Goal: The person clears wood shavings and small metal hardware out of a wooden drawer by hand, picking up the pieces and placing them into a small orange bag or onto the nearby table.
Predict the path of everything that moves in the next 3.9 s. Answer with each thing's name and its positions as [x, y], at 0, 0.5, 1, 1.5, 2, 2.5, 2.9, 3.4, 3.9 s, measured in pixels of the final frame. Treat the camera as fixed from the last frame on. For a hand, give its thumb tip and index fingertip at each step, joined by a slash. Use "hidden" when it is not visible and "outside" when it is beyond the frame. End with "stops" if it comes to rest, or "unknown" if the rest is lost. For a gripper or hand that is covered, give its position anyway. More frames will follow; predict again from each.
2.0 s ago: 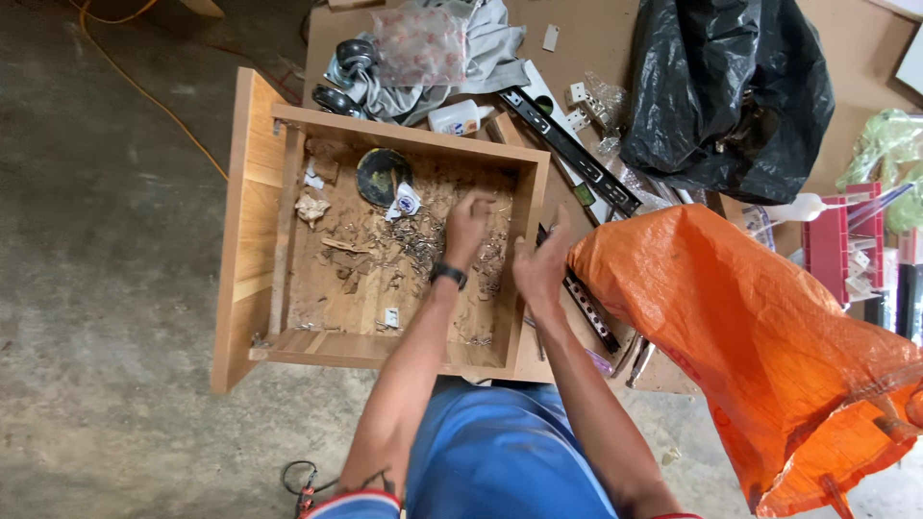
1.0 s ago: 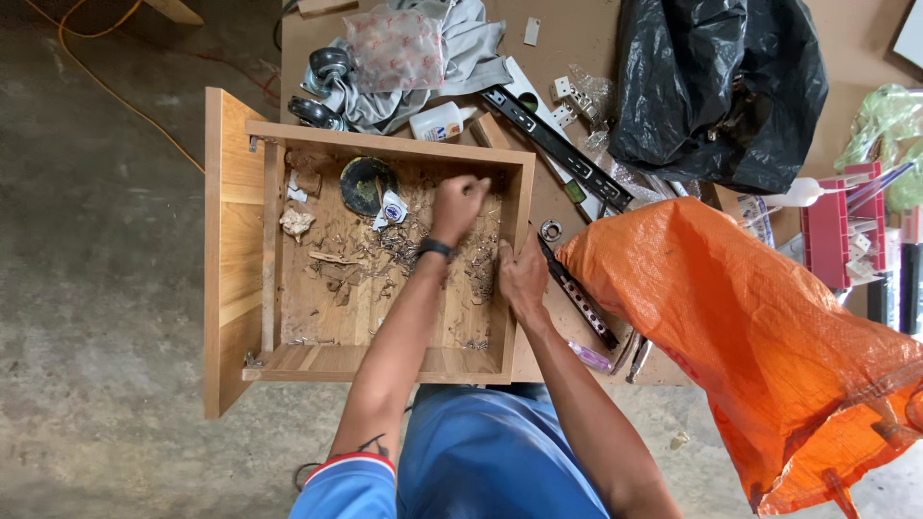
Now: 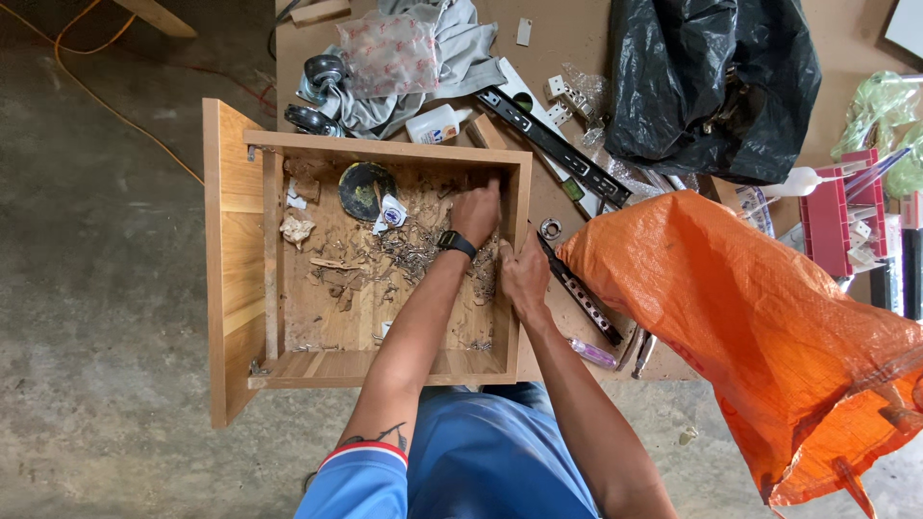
handful of small screws: hidden [429, 219] [417, 241] [403, 266] [410, 315] [424, 332] [420, 330] [310, 312] [295, 323]
left hand: [496, 199]/[497, 179] [436, 196]/[447, 206] [429, 190]/[418, 184] [391, 244]/[402, 245] [400, 299]/[412, 300] [417, 316]/[425, 323] [408, 313]/[413, 321] [308, 304]/[313, 300] [293, 313]/[293, 310]
right hand: [502, 250]/[521, 228] [503, 251]/[518, 229] [503, 249]/[518, 230] [478, 263]/[480, 249] [421, 329]/[423, 327] [433, 341]/[430, 335] [447, 349]/[437, 345] outside [806, 439]/[768, 395]

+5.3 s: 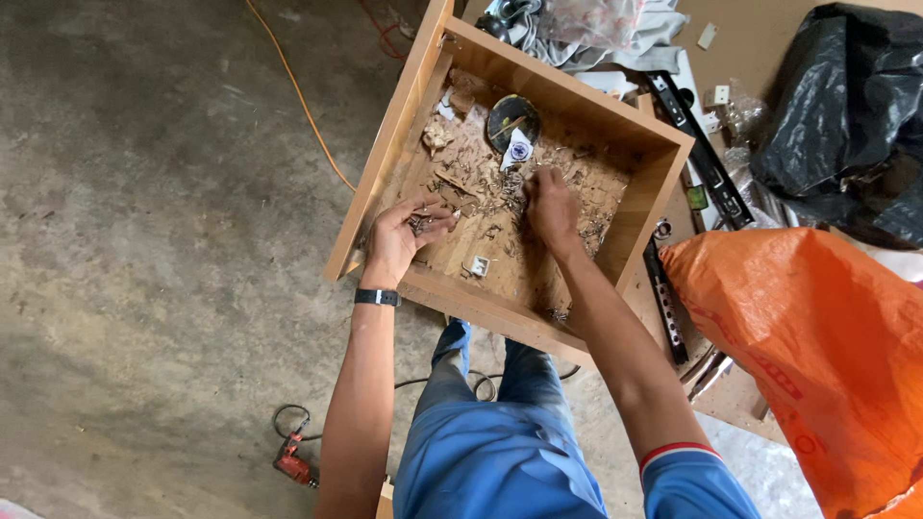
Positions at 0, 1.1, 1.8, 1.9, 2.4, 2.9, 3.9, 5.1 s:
handful of small screws: [421, 222] [459, 230] [532, 237] [537, 244] [557, 273] [558, 296] [565, 293] [568, 291]
left hand: [413, 209]/[441, 202] [464, 215]/[473, 216] [533, 213]/[548, 215] [550, 221]/[563, 224] [485, 130]/[495, 127] [498, 97]/[492, 107] [512, 210]/[515, 200] [498, 217]/[503, 198]
right hand: [520, 188]/[529, 185] [506, 216]/[509, 211] [536, 208]/[535, 211] [537, 213]/[536, 216] [568, 250]/[562, 251] [568, 277]/[553, 268] [571, 273]/[561, 265] [575, 272]/[563, 264]

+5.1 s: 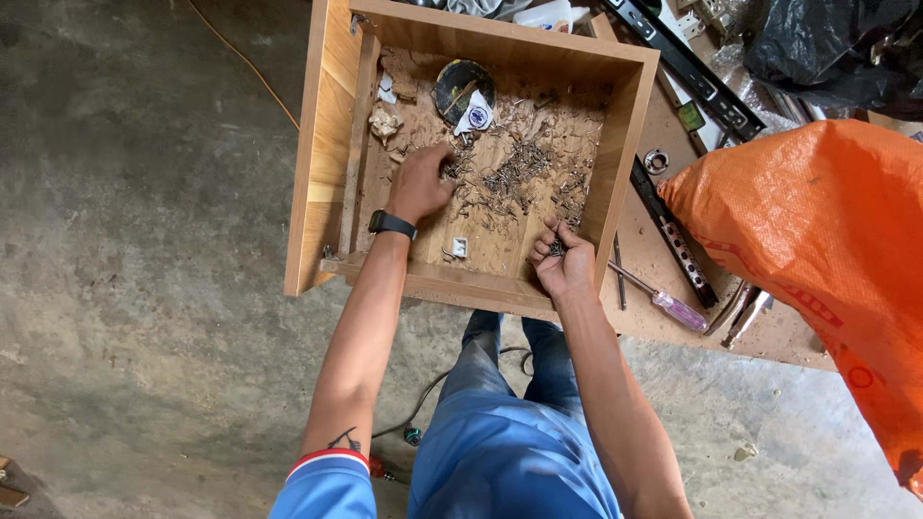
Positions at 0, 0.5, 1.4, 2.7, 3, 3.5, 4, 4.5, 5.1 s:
left hand: [461, 186]/[460, 166] [450, 156]/[446, 152] [446, 157]/[447, 149] [426, 123]/[433, 120] [458, 134]/[452, 126] [398, 120]/[400, 135] [538, 237]/[550, 239] [418, 213]/[420, 201] [428, 183]/[429, 198]
right hand: [561, 225]/[546, 220] [562, 225]/[545, 220] [563, 224]/[548, 220] [557, 228]/[543, 222] [558, 228]/[543, 221] [555, 227]/[540, 221] [540, 221]/[528, 208] [563, 212]/[558, 243] [559, 218]/[548, 231]

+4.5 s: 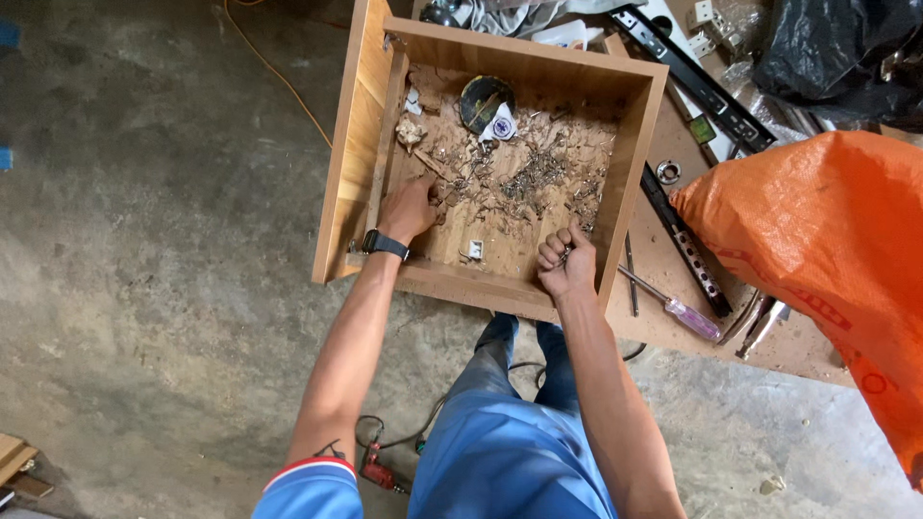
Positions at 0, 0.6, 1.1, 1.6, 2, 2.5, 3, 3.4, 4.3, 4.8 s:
left hand: [437, 217]/[440, 205] [448, 189]/[448, 202] [463, 189]/[472, 170] [506, 210]/[511, 198] [513, 215]/[516, 199] [546, 236]/[557, 227] [554, 261]/[554, 260] [494, 240]/[497, 222] [456, 195]/[460, 192] [441, 165]/[451, 174]
right hand: [575, 218]/[570, 247] [572, 224]/[560, 236] [567, 225]/[555, 227] [541, 217]/[520, 225] [527, 208]/[518, 215] [551, 228]/[542, 243] [553, 254]/[549, 269] [836, 344]/[815, 359] [695, 342]/[688, 359] [607, 215]/[600, 252]

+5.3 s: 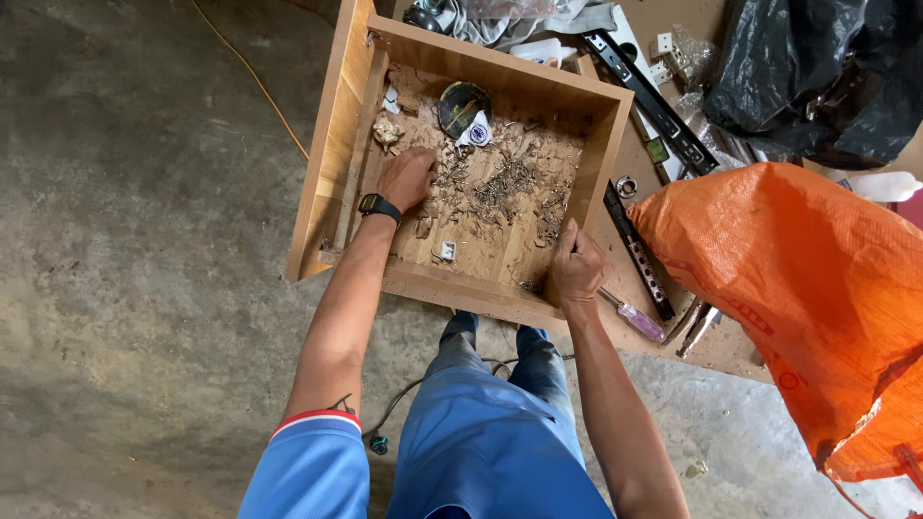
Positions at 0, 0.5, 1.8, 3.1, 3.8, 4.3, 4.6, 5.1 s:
left hand: [442, 178]/[439, 173] [452, 142]/[446, 139] [455, 114]/[456, 120] [474, 112]/[462, 109] [426, 156]/[414, 116] [400, 122]/[389, 97] [403, 125]/[404, 113] [439, 136]/[442, 136]

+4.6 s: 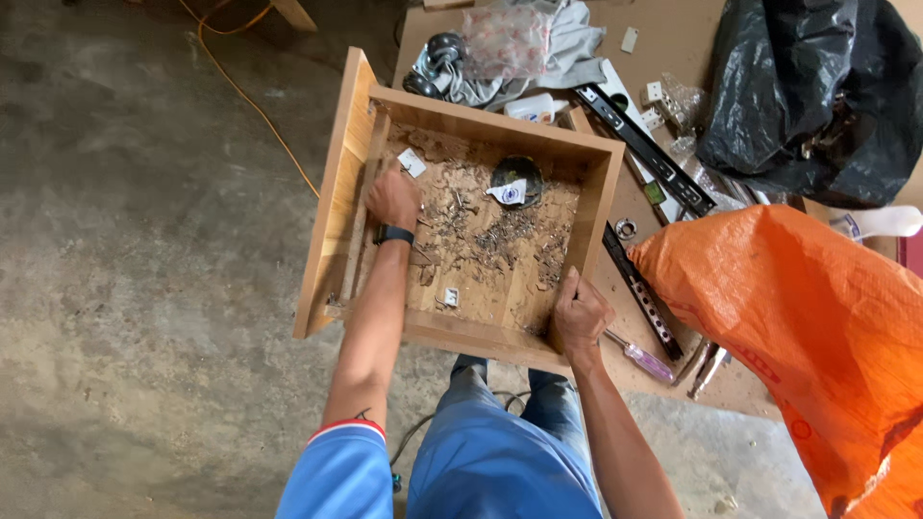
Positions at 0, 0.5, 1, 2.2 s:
left hand: [402, 177]/[402, 165] [434, 189]/[438, 189] [474, 196]/[469, 196] [479, 217]/[491, 222]

